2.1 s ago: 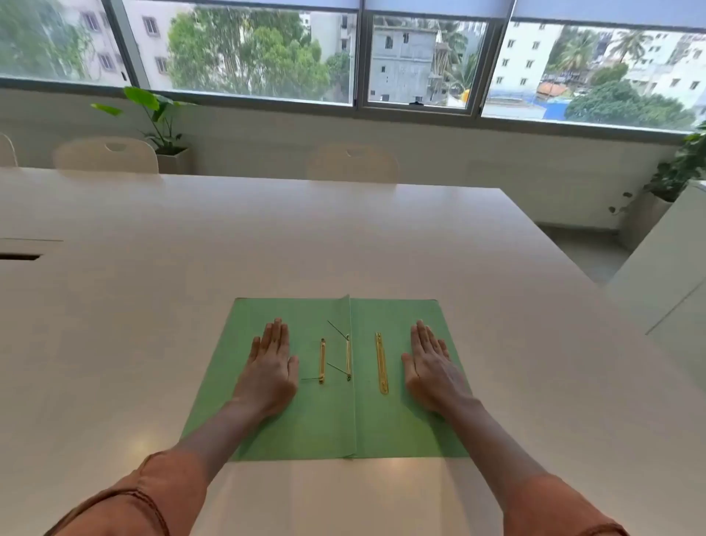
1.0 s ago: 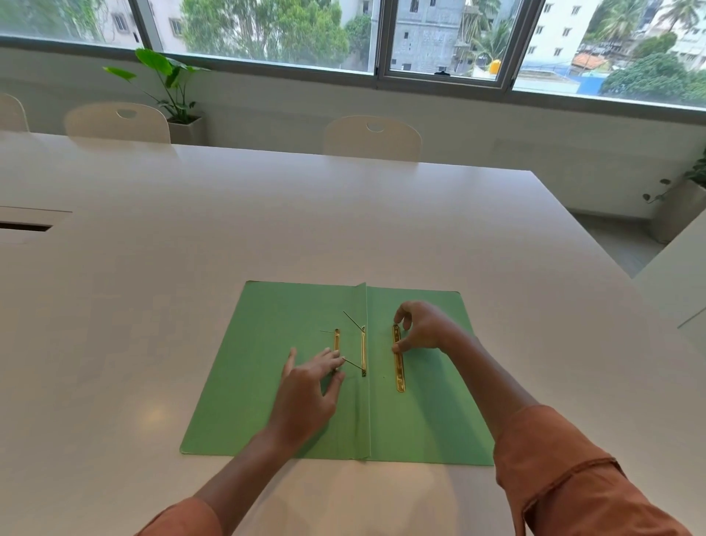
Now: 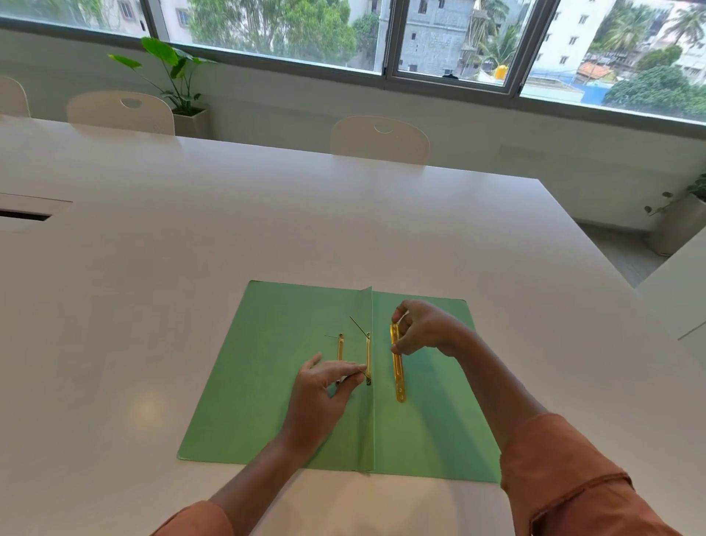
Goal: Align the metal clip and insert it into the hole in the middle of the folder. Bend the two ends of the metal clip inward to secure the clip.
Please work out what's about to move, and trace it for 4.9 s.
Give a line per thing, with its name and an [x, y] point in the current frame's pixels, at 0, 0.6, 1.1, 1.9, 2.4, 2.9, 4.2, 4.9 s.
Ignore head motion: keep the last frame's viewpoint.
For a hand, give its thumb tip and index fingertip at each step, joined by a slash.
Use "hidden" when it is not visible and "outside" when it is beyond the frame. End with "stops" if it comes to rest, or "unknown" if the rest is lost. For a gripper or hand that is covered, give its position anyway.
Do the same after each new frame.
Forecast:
gold metal clip bar: [398, 362] [363, 349] [364, 349] [364, 351] [364, 350] [366, 350] [369, 366] [370, 363]
left hand: [364, 378]/[366, 368] [364, 379]/[368, 369] [353, 373]/[360, 362] [360, 335]/[367, 324] [361, 333]/[368, 325] [362, 332]/[366, 325] [373, 385]/[374, 350] [373, 382]/[374, 351]
right hand: [398, 354]/[398, 326] [363, 336]/[364, 308] [365, 337]/[369, 309] [362, 339]/[369, 314] [362, 338]/[368, 313] [364, 337]/[367, 314] [364, 329]/[365, 316] [377, 338]/[384, 336]

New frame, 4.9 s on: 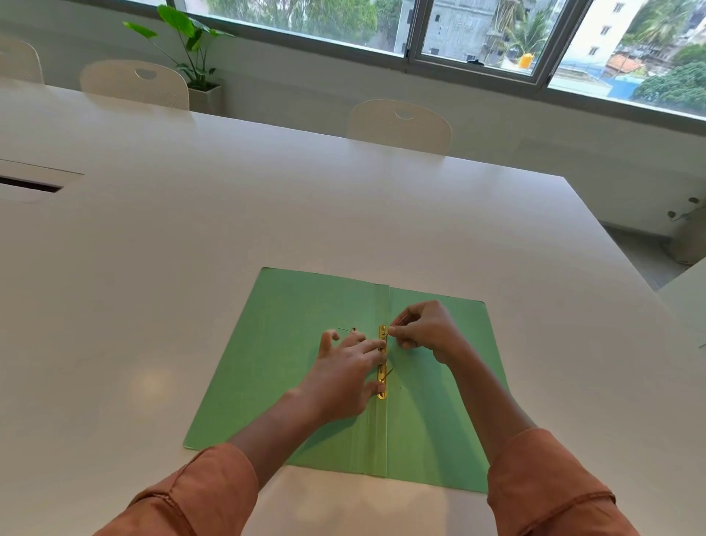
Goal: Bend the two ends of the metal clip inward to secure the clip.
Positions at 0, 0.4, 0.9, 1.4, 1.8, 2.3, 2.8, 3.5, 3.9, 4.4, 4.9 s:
right hand: [390, 335]/[398, 333] [388, 331]/[392, 328] [386, 329]/[383, 325] [390, 331]/[390, 329] [386, 328]/[393, 322] [385, 327]/[389, 321] [385, 328]/[391, 321] [384, 331]/[387, 323] [379, 333]/[383, 324] [383, 327]/[393, 322] [386, 316]/[398, 313]

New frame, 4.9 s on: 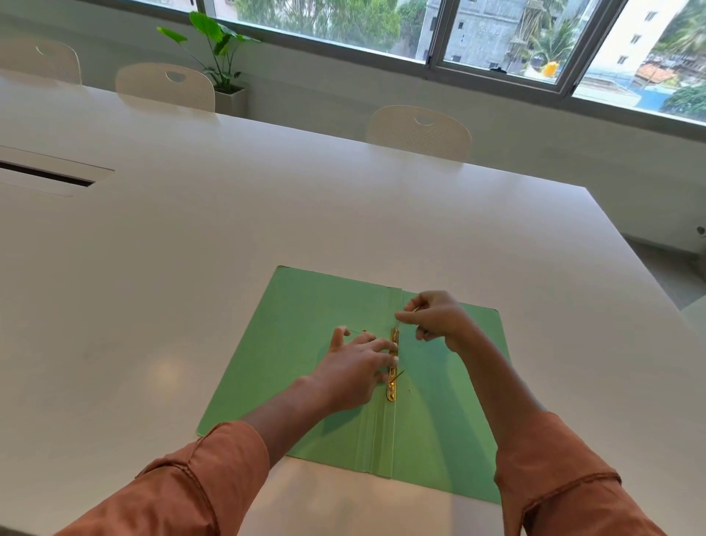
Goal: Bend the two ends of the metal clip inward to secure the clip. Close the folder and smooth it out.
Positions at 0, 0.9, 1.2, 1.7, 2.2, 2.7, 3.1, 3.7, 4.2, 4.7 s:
green paper folder: [378, 380] [378, 380] [378, 380] [378, 380] [378, 380] [378, 380] [378, 380] [371, 376] [370, 374] [406, 377]
left hand: [388, 372]/[400, 356] [395, 370]/[399, 362] [394, 368]/[394, 368] [394, 363]/[389, 367] [395, 363]/[389, 366] [395, 372]/[397, 364] [313, 288]/[295, 271] [292, 277]/[267, 269] [303, 239]/[292, 251] [370, 253]/[388, 275]
right hand: [397, 319]/[410, 317] [402, 398]/[393, 407] [405, 400]/[399, 415] [392, 403]/[386, 405] [394, 409]/[387, 400] [385, 416]/[388, 412] [403, 416]/[404, 419] [394, 421]/[394, 419] [395, 420]/[396, 420] [485, 354]/[457, 352]

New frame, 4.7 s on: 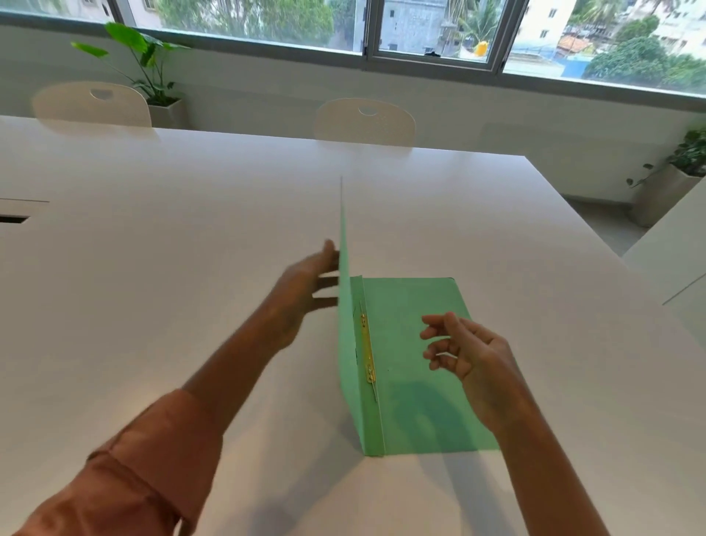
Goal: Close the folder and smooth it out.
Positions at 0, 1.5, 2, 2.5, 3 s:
green paper folder: [381, 354] [416, 314] [298, 256] [266, 260] [273, 263]
left hand: [330, 244]/[351, 263] [366, 336]/[350, 296] [246, 272]/[244, 249] [225, 275]/[225, 254] [248, 272]/[222, 248]
right hand: [450, 319]/[426, 323] [455, 370]/[490, 333] [347, 292]/[342, 262] [304, 295]/[307, 279] [298, 297]/[330, 271]

